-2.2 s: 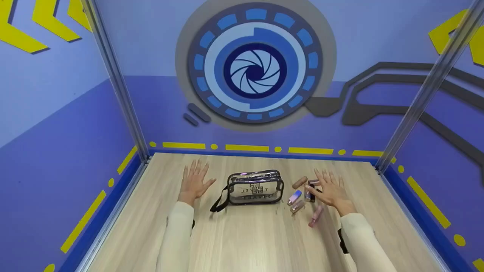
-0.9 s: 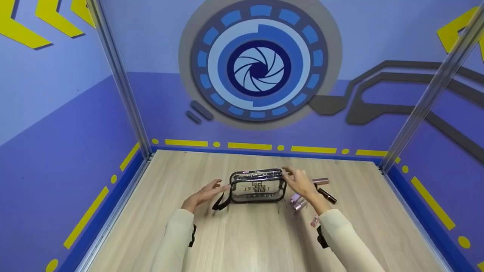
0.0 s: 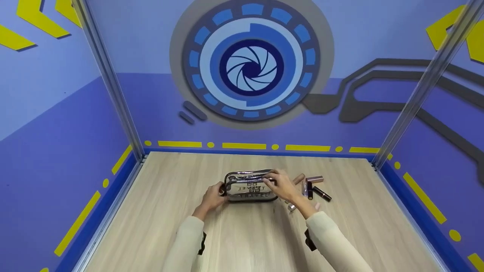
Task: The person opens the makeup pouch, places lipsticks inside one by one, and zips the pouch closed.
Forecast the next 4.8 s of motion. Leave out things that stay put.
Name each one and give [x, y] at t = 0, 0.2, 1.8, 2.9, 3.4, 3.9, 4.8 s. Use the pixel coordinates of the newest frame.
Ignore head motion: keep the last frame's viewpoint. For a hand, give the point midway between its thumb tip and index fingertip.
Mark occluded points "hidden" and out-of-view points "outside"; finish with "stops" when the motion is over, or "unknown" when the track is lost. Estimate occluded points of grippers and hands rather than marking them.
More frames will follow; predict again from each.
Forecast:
clear makeup pouch with black trim: [251, 186] [249, 182] [254, 174] [256, 176] [255, 176] [253, 177] [253, 173]
right hand: [266, 181] [265, 181] [269, 168] [257, 181] [257, 182] [261, 182] [265, 181]

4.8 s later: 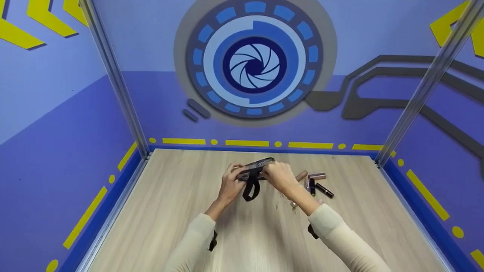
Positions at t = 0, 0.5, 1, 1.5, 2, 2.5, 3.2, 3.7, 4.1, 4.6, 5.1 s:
clear makeup pouch with black trim: [256, 169] [258, 176] [257, 180] [256, 179] [257, 181] [253, 178] [254, 180] [254, 180] [256, 181] stops
left hand: [252, 175] [250, 172] [253, 172] [250, 171] [249, 174] [238, 176] [236, 182] [232, 171] [242, 181] [242, 184] [240, 185]
right hand: [268, 177] [270, 168] [267, 170] [264, 169] [270, 174] [269, 169] [261, 169] [256, 170] [254, 172] [253, 176] [253, 176]

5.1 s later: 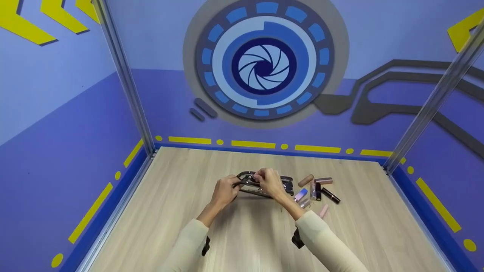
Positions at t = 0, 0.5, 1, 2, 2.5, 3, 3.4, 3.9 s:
right hand: [258, 179] [257, 182] [255, 182] [254, 184] [254, 184] [256, 184] [262, 185] [268, 185]

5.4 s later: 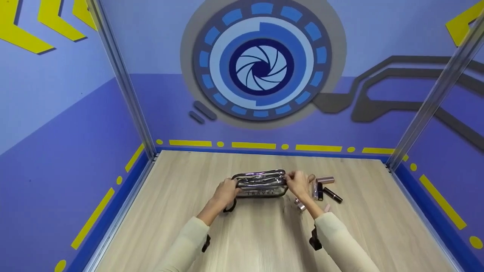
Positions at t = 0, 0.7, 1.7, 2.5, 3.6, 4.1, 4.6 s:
right hand: [288, 180] [296, 188] [290, 197] [287, 185] [286, 185] [297, 184] [312, 198]

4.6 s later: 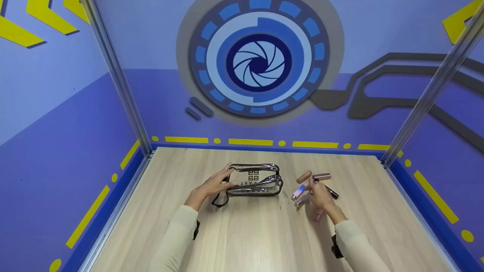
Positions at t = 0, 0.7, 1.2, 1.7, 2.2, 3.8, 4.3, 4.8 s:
pale pink lipstick with silver end: [301, 202] [301, 201] [300, 201] [300, 182] [275, 162] [259, 180] [260, 183] [261, 186]
right hand: [309, 194] [306, 203] [308, 203] [303, 185] [279, 167] [266, 186] unknown

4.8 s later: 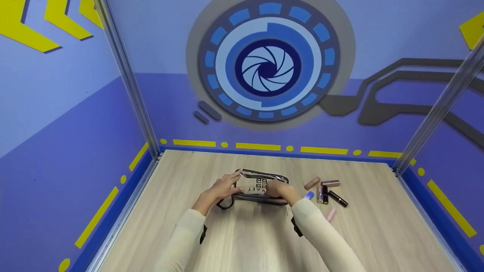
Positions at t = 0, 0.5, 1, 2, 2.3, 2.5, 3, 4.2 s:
blue and pink gradient lipstick: [308, 197] [308, 197] [308, 197] [308, 204] [305, 193] [299, 174] [270, 175] [268, 193]
right hand: [271, 197] [279, 182] [307, 197] [312, 208] [311, 195] [300, 179] [271, 178] [279, 181]

